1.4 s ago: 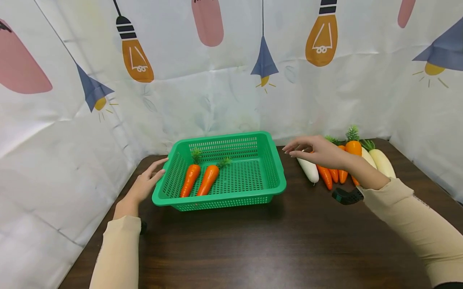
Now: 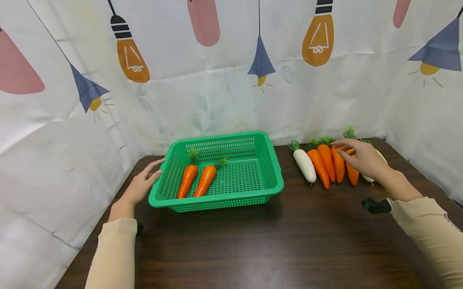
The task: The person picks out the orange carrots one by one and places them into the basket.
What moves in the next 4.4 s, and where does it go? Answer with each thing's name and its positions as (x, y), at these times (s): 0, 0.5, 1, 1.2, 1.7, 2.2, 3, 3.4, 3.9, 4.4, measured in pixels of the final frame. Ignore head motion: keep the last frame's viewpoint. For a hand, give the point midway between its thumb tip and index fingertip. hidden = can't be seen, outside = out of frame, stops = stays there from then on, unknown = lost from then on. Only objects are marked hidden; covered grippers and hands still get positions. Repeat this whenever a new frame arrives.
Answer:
right hand: (331, 149) (342, 147) (345, 147) (346, 146) (347, 145) (349, 145) (346, 145) (343, 145) (344, 141) (342, 134)

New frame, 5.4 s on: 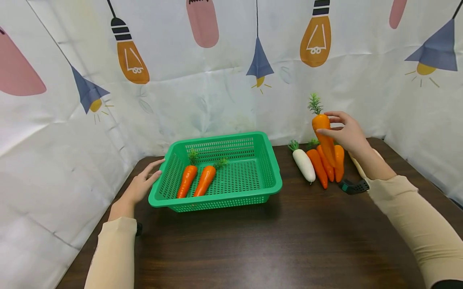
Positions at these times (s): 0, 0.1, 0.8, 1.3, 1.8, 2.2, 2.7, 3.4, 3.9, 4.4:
large light-orange carrot: (326, 137) (323, 137) (302, 135) (288, 133) (269, 131) (254, 131) (243, 135) (233, 142) (227, 146) (222, 152)
right hand: (315, 120) (313, 119) (291, 118) (277, 116) (257, 114) (242, 114) (233, 119) (222, 126) (216, 131) (208, 136)

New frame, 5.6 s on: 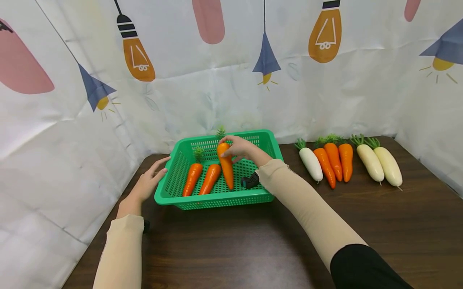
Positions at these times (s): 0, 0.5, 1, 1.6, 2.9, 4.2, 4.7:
large light-orange carrot: (226, 164) (227, 167) (226, 169) (224, 174) (217, 177) stops
right hand: (211, 151) (213, 154) (215, 158) (218, 163) (211, 170) (216, 155) (221, 149)

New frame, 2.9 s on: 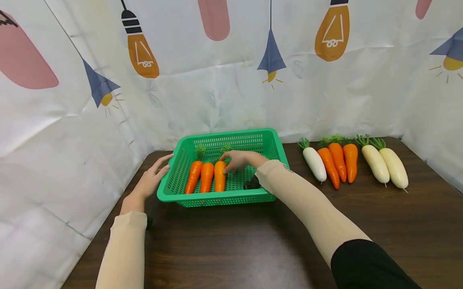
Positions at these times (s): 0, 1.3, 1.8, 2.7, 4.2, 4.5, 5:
right hand: (213, 168) (218, 153) (224, 148) (262, 143) (326, 145) (334, 148) (344, 150)

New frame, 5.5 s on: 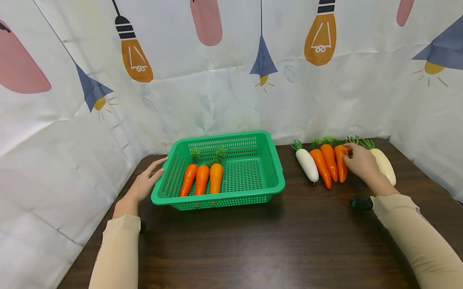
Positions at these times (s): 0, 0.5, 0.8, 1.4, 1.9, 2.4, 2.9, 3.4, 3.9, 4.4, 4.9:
orange carrot: (341, 163) (342, 162) (342, 162) (343, 162) (346, 163) (350, 162) (348, 158) (339, 150) (322, 143) (303, 138) (286, 136)
right hand: (340, 151) (338, 152) (339, 152) (340, 153) (343, 152) (347, 149) (347, 145) (336, 135) (319, 128) (299, 123) (283, 122)

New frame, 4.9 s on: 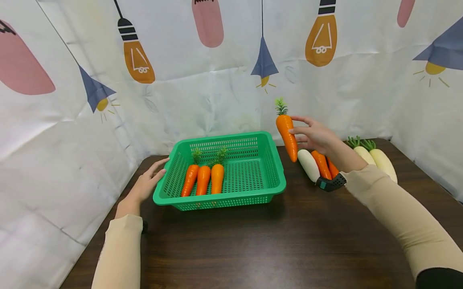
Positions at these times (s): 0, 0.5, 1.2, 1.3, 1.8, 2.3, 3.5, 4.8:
orange carrot: (287, 136) (275, 135) (260, 135) (258, 136) (248, 137) (241, 140) (231, 154) (233, 171)
right hand: (284, 123) (272, 122) (255, 124) (253, 124) (244, 126) (238, 127) (223, 142) (219, 162)

